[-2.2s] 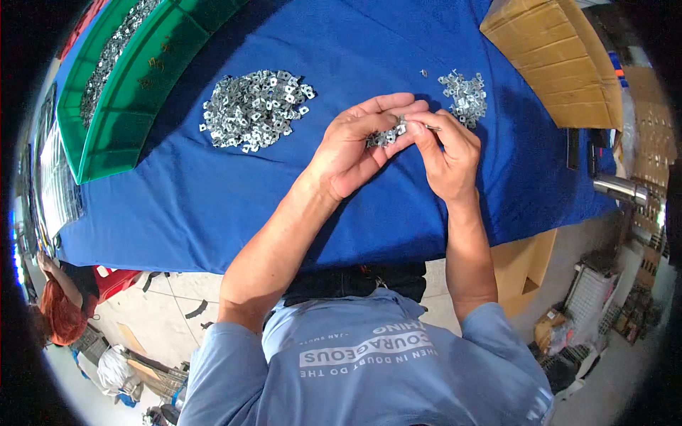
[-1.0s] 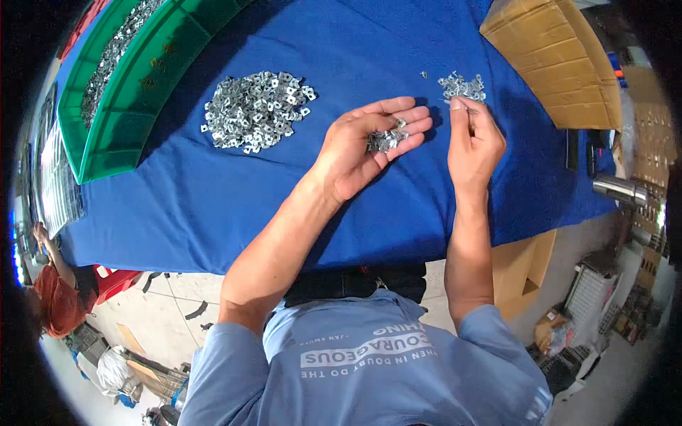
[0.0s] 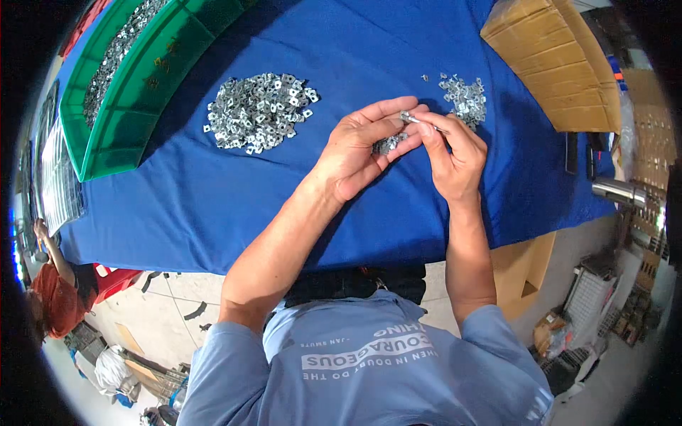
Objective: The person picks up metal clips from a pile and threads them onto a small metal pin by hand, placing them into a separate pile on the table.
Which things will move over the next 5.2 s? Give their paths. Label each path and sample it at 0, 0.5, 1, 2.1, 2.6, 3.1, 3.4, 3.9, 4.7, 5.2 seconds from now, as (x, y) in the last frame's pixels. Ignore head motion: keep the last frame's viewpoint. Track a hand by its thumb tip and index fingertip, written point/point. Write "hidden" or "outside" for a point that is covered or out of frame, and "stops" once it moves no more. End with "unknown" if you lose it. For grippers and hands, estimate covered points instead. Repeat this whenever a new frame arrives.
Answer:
small metal pin: (423, 122) (423, 128) (423, 133) (418, 125) (437, 112) (455, 101) (425, 122) (427, 118) (418, 124) (424, 123)
handful of metal clips: (388, 143) (385, 140) (383, 139) (380, 145) (375, 132) (368, 120) (373, 129) stops
left hand: (399, 121)/(413, 103) (394, 122)/(412, 102) (385, 122)/(406, 93) (390, 131)/(406, 93) (375, 98)/(400, 94) (371, 96)/(397, 88) (380, 109)/(402, 97) (390, 113)/(411, 105) (383, 108)/(410, 100) (384, 109)/(409, 100)
right hand: (422, 124)/(420, 115) (467, 105)/(465, 104) (416, 129)/(417, 127) (415, 124)/(415, 119) (472, 102)/(467, 103) (466, 97)/(455, 95) (422, 120)/(421, 111) (424, 118)/(422, 109) (418, 124)/(417, 117) (420, 122)/(419, 117)

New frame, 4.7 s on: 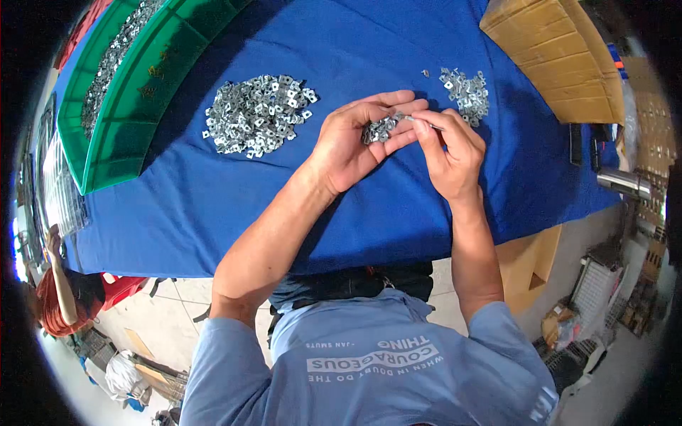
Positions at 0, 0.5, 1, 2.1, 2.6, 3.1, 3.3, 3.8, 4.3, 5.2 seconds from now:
small metal pin: (420, 121) (426, 120) (425, 121) hidden (411, 126) (421, 123) (439, 117) (431, 116) (420, 118) (442, 131)
handful of metal clips: (379, 130) (379, 130) (378, 130) (378, 126) (378, 123) (379, 124) (379, 123) (379, 124) (379, 123) (361, 106)
small square metal clip: (399, 116) (403, 118) (403, 118) (432, 127) (430, 131) (427, 135) stops
left hand: (383, 106)/(410, 97) (384, 107)/(410, 97) (387, 109)/(410, 93) (383, 102)/(410, 93) (373, 95)/(406, 90) (376, 97)/(407, 91) (376, 96)/(407, 89) (377, 97)/(407, 87) (376, 94)/(405, 85) (363, 103)/(381, 67)
right hand: (419, 122)/(418, 114) (422, 119)/(420, 114) (422, 119)/(421, 116) (462, 100)/(462, 98) (406, 125)/(404, 118) (417, 121)/(415, 114) (435, 115)/(432, 111) (429, 114)/(427, 109) (418, 118)/(416, 111) (452, 120)/(439, 124)

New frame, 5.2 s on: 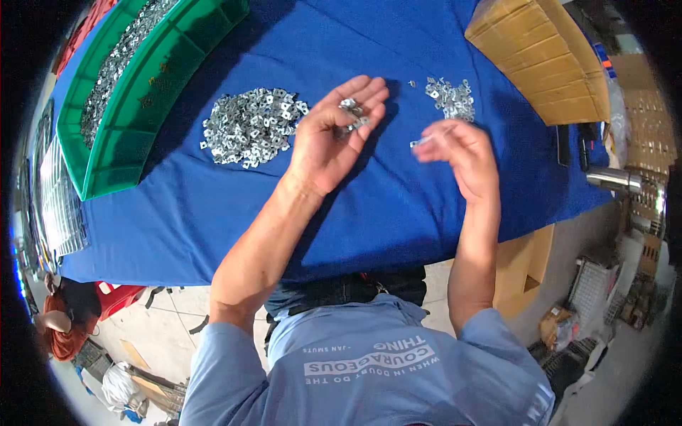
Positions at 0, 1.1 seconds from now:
small metal pin: (428, 138) (431, 114)
handful of metal clips: (351, 117) (366, 133)
left hand: (352, 115)/(369, 79) (368, 111)/(388, 101)
right hand: (437, 128)/(426, 132) (443, 115)/(434, 110)

